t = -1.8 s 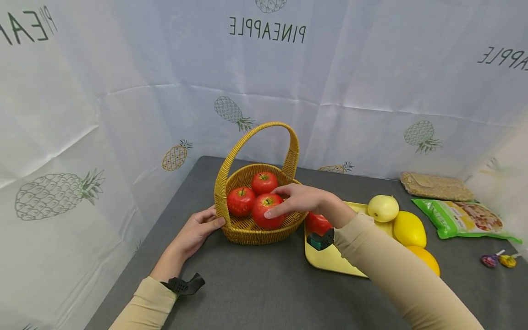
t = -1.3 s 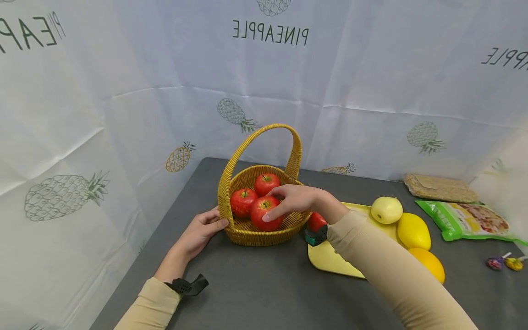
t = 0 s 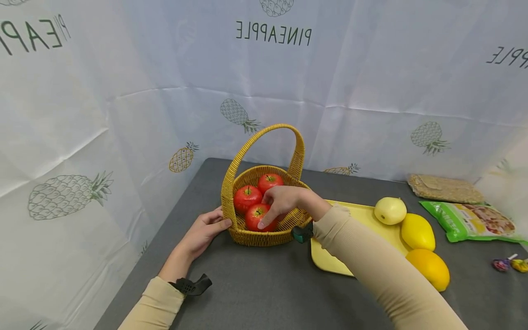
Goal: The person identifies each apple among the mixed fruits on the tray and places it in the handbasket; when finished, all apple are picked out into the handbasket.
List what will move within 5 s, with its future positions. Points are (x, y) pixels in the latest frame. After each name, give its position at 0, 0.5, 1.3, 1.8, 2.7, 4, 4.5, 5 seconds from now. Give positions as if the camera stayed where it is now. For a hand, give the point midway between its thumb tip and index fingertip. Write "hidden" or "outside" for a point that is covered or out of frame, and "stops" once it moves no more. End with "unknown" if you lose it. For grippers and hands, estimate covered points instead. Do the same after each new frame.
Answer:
red apple: (325, 224) (325, 224) (325, 224) (325, 224) (325, 224) (325, 224) (336, 223) (335, 223)
right hand: (260, 216) (259, 219) (263, 216) (270, 216) (293, 217) (334, 212) (330, 217) (330, 218)

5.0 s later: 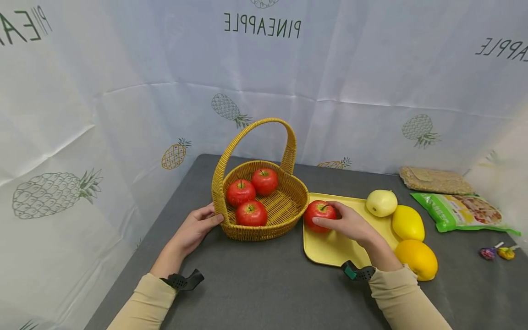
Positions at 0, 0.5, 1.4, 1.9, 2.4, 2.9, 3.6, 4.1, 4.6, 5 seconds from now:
red apple: (320, 216) (322, 217) (330, 212) (329, 205) (328, 201) (323, 196) (305, 193) (298, 195) (286, 200) (284, 201)
right hand: (322, 212) (324, 213) (330, 209) (331, 201) (331, 196) (325, 190) (309, 187) (299, 188) (286, 195) (284, 195)

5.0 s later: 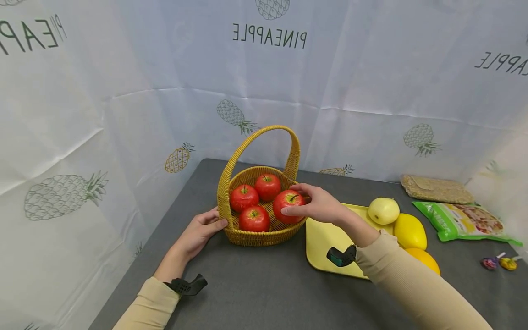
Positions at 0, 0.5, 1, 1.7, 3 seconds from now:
right hand: (288, 201) (283, 205) (281, 209) (281, 210) (308, 202)

